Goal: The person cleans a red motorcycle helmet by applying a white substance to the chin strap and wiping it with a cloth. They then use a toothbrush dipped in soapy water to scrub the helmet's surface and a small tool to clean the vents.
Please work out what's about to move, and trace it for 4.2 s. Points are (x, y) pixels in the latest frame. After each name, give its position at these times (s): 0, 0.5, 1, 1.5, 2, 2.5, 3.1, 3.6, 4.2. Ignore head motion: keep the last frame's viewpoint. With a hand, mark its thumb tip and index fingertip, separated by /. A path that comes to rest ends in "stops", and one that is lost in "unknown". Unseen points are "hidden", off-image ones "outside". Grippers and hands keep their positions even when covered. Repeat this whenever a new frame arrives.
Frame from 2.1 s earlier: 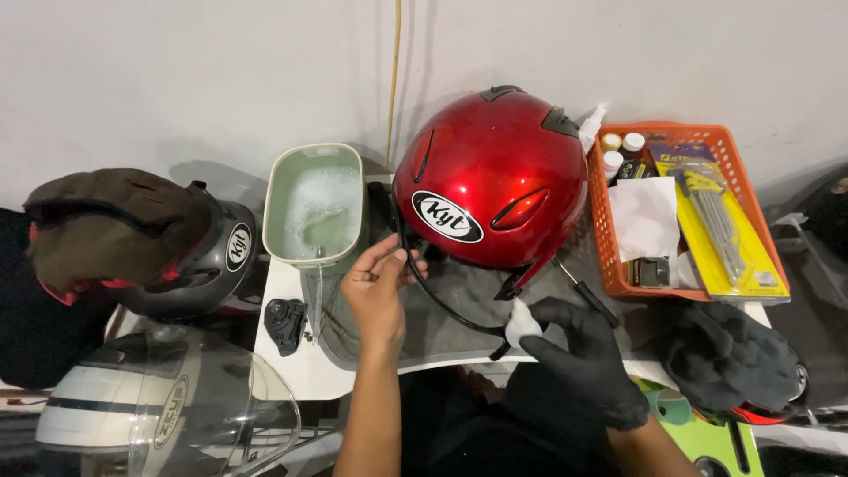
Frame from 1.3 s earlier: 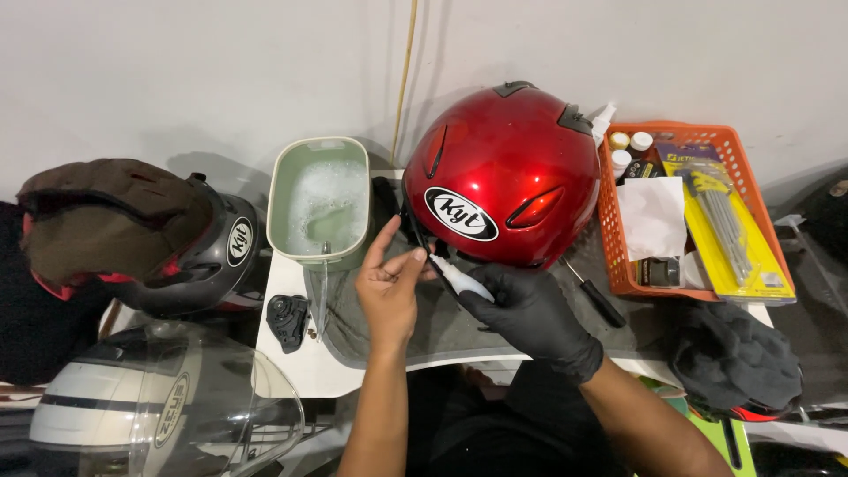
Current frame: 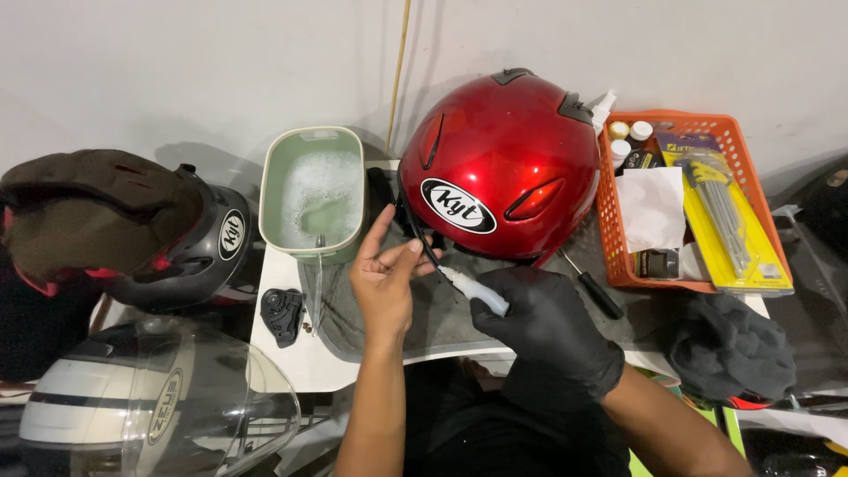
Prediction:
small white glue bottle: (477, 291) (481, 295) (475, 290) (470, 284) (461, 270) (456, 264) (475, 276) (438, 238) (455, 259)
right hand: (468, 303)/(475, 283) (470, 309)/(477, 287) (464, 302)/(475, 278) (448, 303)/(466, 277) (453, 289)/(464, 265) (451, 281)/(456, 257) (467, 293)/(480, 275) (430, 262)/(455, 239) (443, 286)/(465, 258)

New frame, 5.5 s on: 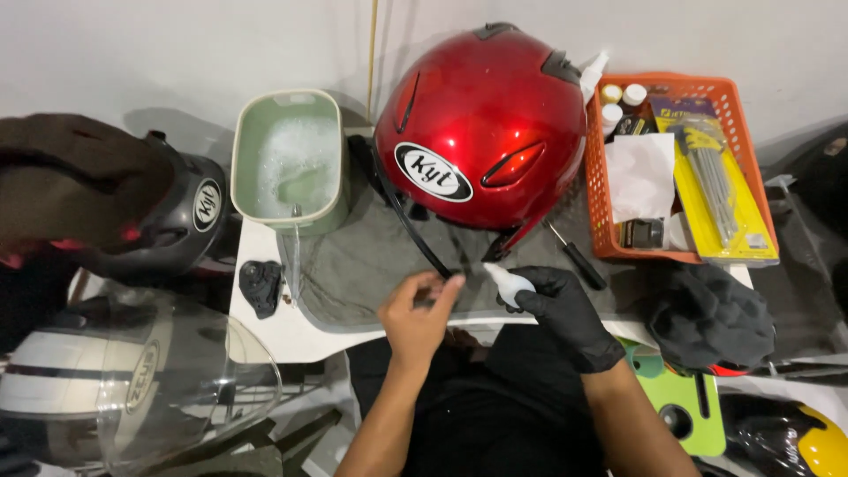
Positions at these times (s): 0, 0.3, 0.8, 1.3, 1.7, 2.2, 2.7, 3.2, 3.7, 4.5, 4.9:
small white glue bottle: (511, 285) (540, 290) (528, 313) (563, 307) (584, 302) (628, 222) (581, 203) (573, 196) (576, 195) stops
black rubber trim strip: (420, 244) (417, 253) (419, 263) (412, 273) (407, 276) (411, 270) (415, 262) (415, 260) (421, 261) (419, 264) (431, 257)
left hand: (464, 279)/(437, 276) (454, 272)/(441, 268) (451, 294)/(448, 281) (433, 302)/(443, 291) (423, 306)/(439, 295) (432, 306)/(441, 297) (448, 299)/(447, 298) (448, 294)/(455, 285) (452, 294)/(462, 282) (450, 295)/(458, 285) (473, 287)/(472, 289)
right hand: (511, 294)/(508, 275) (539, 300)/(534, 279) (530, 327)/(525, 299) (553, 316)/(557, 286) (563, 316)/(579, 282) (619, 232)/(631, 214) (584, 219)/(597, 198) (586, 204)/(581, 190) (577, 207)/(595, 172) (574, 209)/(597, 172) (661, 257)/(651, 234)

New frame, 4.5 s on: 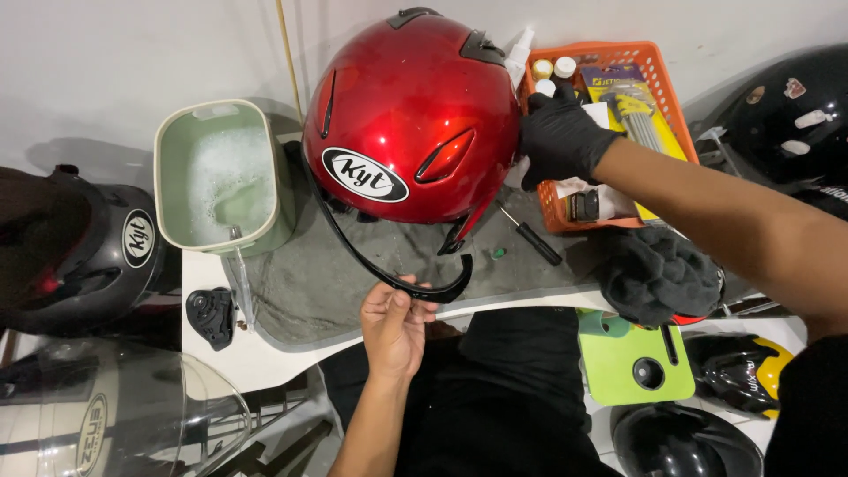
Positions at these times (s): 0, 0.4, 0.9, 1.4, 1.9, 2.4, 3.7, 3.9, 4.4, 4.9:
black rubber trim strip: (367, 265) (378, 256) (354, 219) (333, 206) (335, 203) (337, 206) (381, 213) (383, 213) (387, 216) (392, 214)
left hand: (403, 291)/(411, 279) (424, 280)/(424, 282) (444, 252)/(436, 250) (450, 249)/(439, 243) (450, 247)/(437, 238) (447, 249)/(439, 241) (380, 198)/(354, 133) (383, 212)/(362, 131) (385, 204)/(358, 134) (408, 215)/(394, 142)
right hand: (517, 187)/(533, 146) (590, 225)/(578, 204) (367, 243)/(383, 213) (352, 192)/(364, 201) (356, 197)/(355, 190) (351, 200)/(362, 193) (388, 211)/(382, 172) (388, 213)/(380, 170) (400, 223)/(388, 172) (396, 215)/(386, 171)

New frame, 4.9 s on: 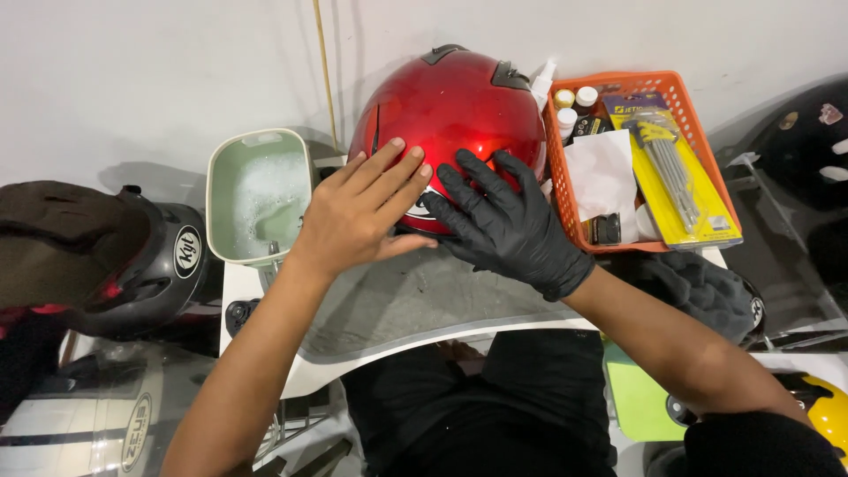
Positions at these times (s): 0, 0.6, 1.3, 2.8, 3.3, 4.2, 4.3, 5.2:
black rubber trim strip: (427, 236) (450, 235) (457, 238) stops
left hand: (441, 238)/(431, 171) (450, 233)/(429, 169) (496, 229)/(457, 150) (492, 231)/(470, 140) (493, 235)/(468, 142) (492, 231)/(468, 142) (496, 234)/(468, 142) (501, 228)/(468, 141)
right hand: (429, 237)/(422, 197) (474, 231)/(482, 188) (522, 246)/(527, 240) (506, 235)/(511, 234) (500, 249)/(501, 246) stops

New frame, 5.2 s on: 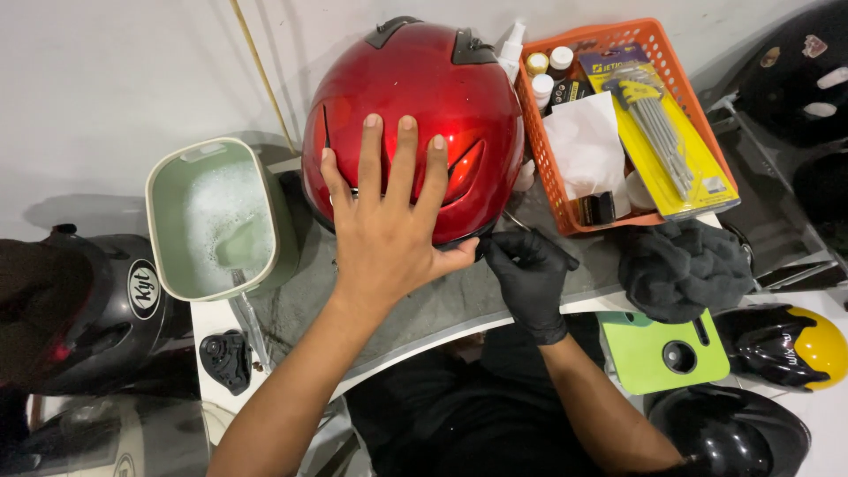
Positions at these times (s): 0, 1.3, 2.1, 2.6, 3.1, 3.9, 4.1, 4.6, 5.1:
red KYT helmet: (413, 133) (409, 137) (408, 134) (409, 134) (415, 134) (416, 139) (415, 150) (412, 176) (393, 132)
black rubber trim strip: (445, 245) (442, 248) (445, 245) (444, 247) (446, 247) (394, 309) stops
left hand: (487, 234)/(437, 142) (475, 237)/(436, 145) (472, 241)/(436, 145) (475, 240)/(436, 144) (479, 237)/(439, 144) (329, 153)/(306, 102) (345, 220)/(307, 140) (422, 300)/(413, 197) (381, 234)/(358, 101)
right hand: (488, 242)/(485, 245) (502, 237)/(479, 234) (503, 235)/(478, 232) (499, 243)/(485, 243) (492, 237)/(493, 232) (535, 190)/(520, 166) (536, 160)/(523, 145) (549, 130)/(505, 122) (512, 229)/(530, 191)

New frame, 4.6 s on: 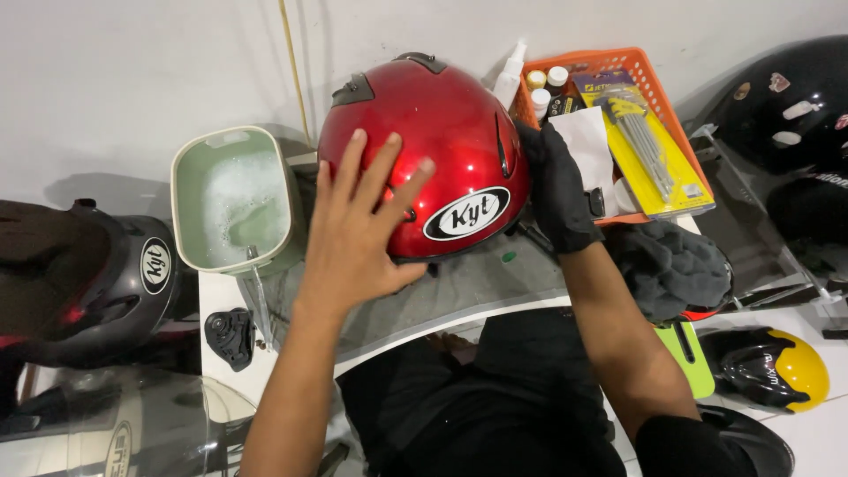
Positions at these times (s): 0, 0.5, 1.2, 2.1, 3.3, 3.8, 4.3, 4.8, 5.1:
red KYT helmet: (424, 159) (412, 116) (414, 114) (403, 172) (398, 178) (404, 203) (403, 189) (398, 169) (394, 168)
left hand: (428, 272)/(429, 165) (396, 203)/(389, 78) (394, 199)/(390, 75) (389, 279)/(368, 177) (319, 251)/(352, 183) (312, 243)/(352, 180) (312, 245)/(323, 166) (356, 271)/(314, 173) (355, 272)/(311, 175)
right hand: (547, 127)/(507, 122) (511, 215)/(528, 180) (512, 200)/(524, 170) (478, 265)/(491, 226) (551, 306)/(542, 293) (483, 390)/(468, 383) (448, 380)/(432, 368) (538, 323)/(521, 314) (502, 252)/(498, 229)

